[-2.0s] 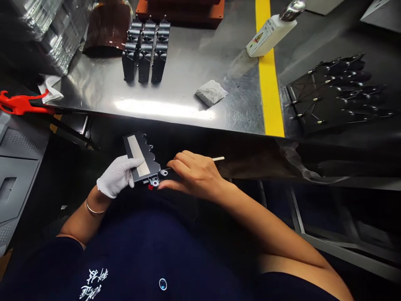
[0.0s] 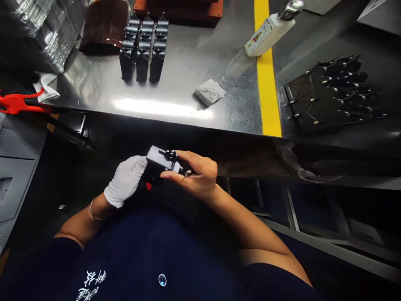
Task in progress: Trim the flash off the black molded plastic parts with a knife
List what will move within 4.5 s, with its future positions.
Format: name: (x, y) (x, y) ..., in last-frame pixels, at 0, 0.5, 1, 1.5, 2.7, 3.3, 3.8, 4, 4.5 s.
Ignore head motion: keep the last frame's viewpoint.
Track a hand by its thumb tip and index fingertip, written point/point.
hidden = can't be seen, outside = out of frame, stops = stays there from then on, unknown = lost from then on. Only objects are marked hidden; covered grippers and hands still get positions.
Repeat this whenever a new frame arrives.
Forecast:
black molded plastic part: (159, 166) (154, 183) (154, 182) (153, 185) (153, 184) (153, 180) (153, 184) stops
slim trimming knife: (187, 173) (182, 174) (182, 160) (166, 172) (166, 180) (166, 175) (166, 181) (182, 187) (170, 179)
left hand: (147, 160)/(151, 168) (151, 161)/(140, 176) (152, 164)/(141, 178) (149, 162)/(139, 176) (151, 162)/(140, 175) (149, 159)/(135, 174) (153, 163)/(139, 176) (154, 166)/(140, 177) (152, 162)/(139, 175)
right hand: (159, 176)/(165, 155) (164, 170)/(159, 171) (167, 161)/(163, 161) (164, 170)/(164, 181) (167, 177)/(170, 190) (169, 174)/(167, 185) (168, 179)/(176, 194) (175, 191)/(178, 199) (160, 195)/(172, 189)

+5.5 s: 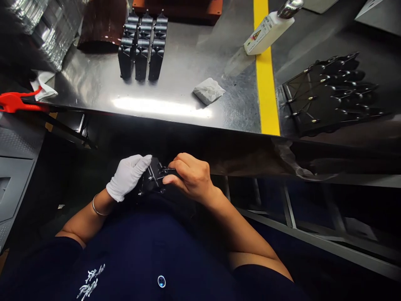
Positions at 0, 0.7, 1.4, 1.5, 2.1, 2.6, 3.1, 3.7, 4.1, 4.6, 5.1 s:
black molded plastic part: (152, 177) (154, 176) (146, 177) (146, 177) (146, 177) (146, 176) (153, 177) (151, 171) (167, 144) (181, 44) (170, 41)
black molded plastic part: (312, 100) (312, 100) (312, 100) (312, 100) (312, 100) (312, 100) (312, 100) (312, 100) (312, 100) (312, 100) (316, 89)
slim trimming knife: (170, 170) (170, 171) (182, 166) (182, 166) (164, 166) (165, 169) (171, 187) (172, 180) (196, 150) (288, 138) outside
left hand: (152, 156)/(142, 173) (153, 156)/(142, 172) (146, 149)/(147, 166) (146, 149)/(147, 166) (147, 149)/(146, 167) (147, 148)/(145, 165) (151, 156)/(139, 172) (145, 150)/(135, 167) (148, 109)/(151, 122) (148, 92)/(147, 102) (148, 95)/(146, 106)
right hand: (162, 181)/(170, 172) (164, 177)/(175, 180) (169, 163)/(167, 166) (169, 163)/(167, 166) (166, 169)/(165, 178) (166, 170)/(167, 179) (172, 184)/(172, 198) (158, 184)/(170, 183) (177, 146)/(176, 133) (175, 37)/(181, 38) (369, 62)/(389, 53)

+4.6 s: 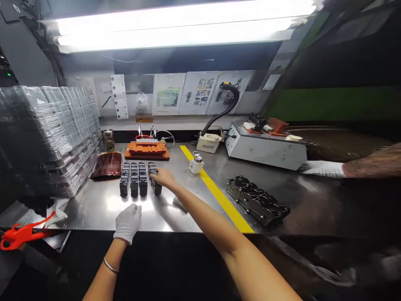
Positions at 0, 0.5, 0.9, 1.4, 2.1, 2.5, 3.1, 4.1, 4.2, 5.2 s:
black molded plastic part: (252, 205) (242, 198) (235, 200) (147, 240) (150, 266) (150, 261) (146, 253) (146, 259) (146, 262) (149, 263)
slim trimming knife: (251, 249) (300, 228) (261, 240) (208, 257) (198, 240) (194, 232) (183, 239) (167, 220) (167, 223) (179, 230)
folded grey wiping cloth: (179, 203) (179, 203) (179, 203) (179, 203) (154, 224) (154, 220) (142, 242) (171, 207) stops
left hand: (139, 207)/(139, 215) (139, 209)/(139, 219) (139, 212)/(138, 219) (152, 237)/(164, 237) (140, 247)/(159, 252) (139, 245)/(158, 251) (131, 242)/(154, 246) (146, 254)/(135, 237) (146, 256)/(136, 239) (146, 256)/(138, 239)
right hand: (151, 176)/(154, 174) (247, 194)/(250, 188) (248, 208)/(252, 204) (171, 254)/(165, 235) (157, 236)/(154, 220) (157, 235)/(154, 219) (149, 254)/(143, 232) (162, 215)/(164, 220) (158, 218)/(161, 223) (158, 220)/(163, 226)

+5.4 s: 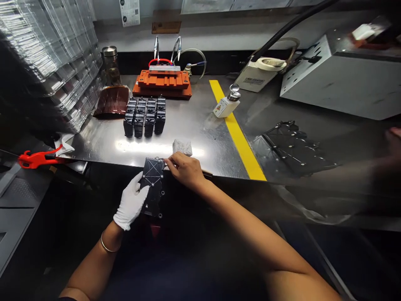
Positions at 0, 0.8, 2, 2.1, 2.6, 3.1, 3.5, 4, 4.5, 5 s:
slim trimming knife: (188, 168) (178, 174) (191, 169) (190, 166) (187, 167) (186, 161) (185, 165) (188, 178) (189, 181) (187, 182)
right hand: (165, 159)/(170, 164) (166, 173)/(174, 178) (165, 172)/(173, 175) (164, 171)/(173, 173) (162, 172)/(172, 174) (161, 168)/(170, 171) (162, 168)/(168, 171) (165, 173)/(170, 178) (165, 172)/(170, 177) (162, 172)/(167, 178)

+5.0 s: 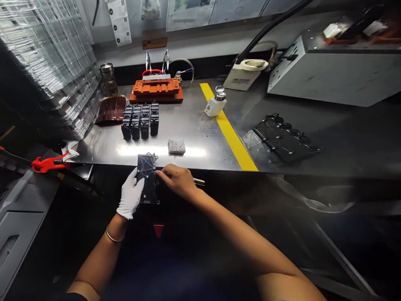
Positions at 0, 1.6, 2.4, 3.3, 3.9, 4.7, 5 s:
black molded plastic part: (147, 178) (133, 206) (129, 191) (116, 196) (108, 188) (128, 195) (135, 198)
slim trimming knife: (182, 177) (153, 202) (175, 196) (150, 200) (157, 205) (157, 216) (156, 202)
left hand: (146, 178)/(140, 167) (127, 208)/(127, 197) unknown
right hand: (158, 170)/(164, 175) (152, 200)/(150, 201) (154, 199)/(154, 183) (151, 197)/(149, 200) (152, 207)/(148, 204) (151, 218)/(147, 215) (150, 204)/(147, 201)

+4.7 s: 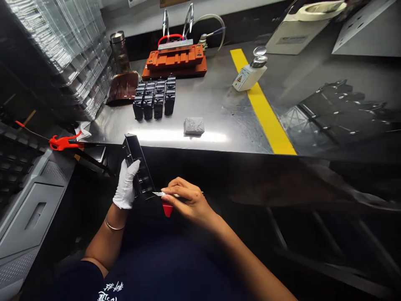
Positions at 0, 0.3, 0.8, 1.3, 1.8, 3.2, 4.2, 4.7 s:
black molded plastic part: (140, 173) (147, 176) (146, 196) (142, 207) (150, 207) (156, 189) (158, 193) (155, 195)
slim trimming knife: (169, 195) (169, 181) (183, 163) (194, 162) (177, 159) (207, 180) (205, 184) (208, 188)
right hand: (164, 196)/(159, 193) (163, 183)/(159, 180) (177, 163)/(174, 162) (179, 178)/(174, 176) (172, 161)/(168, 164) (173, 194)/(184, 188) (174, 201)/(193, 200) (183, 188)/(187, 195)

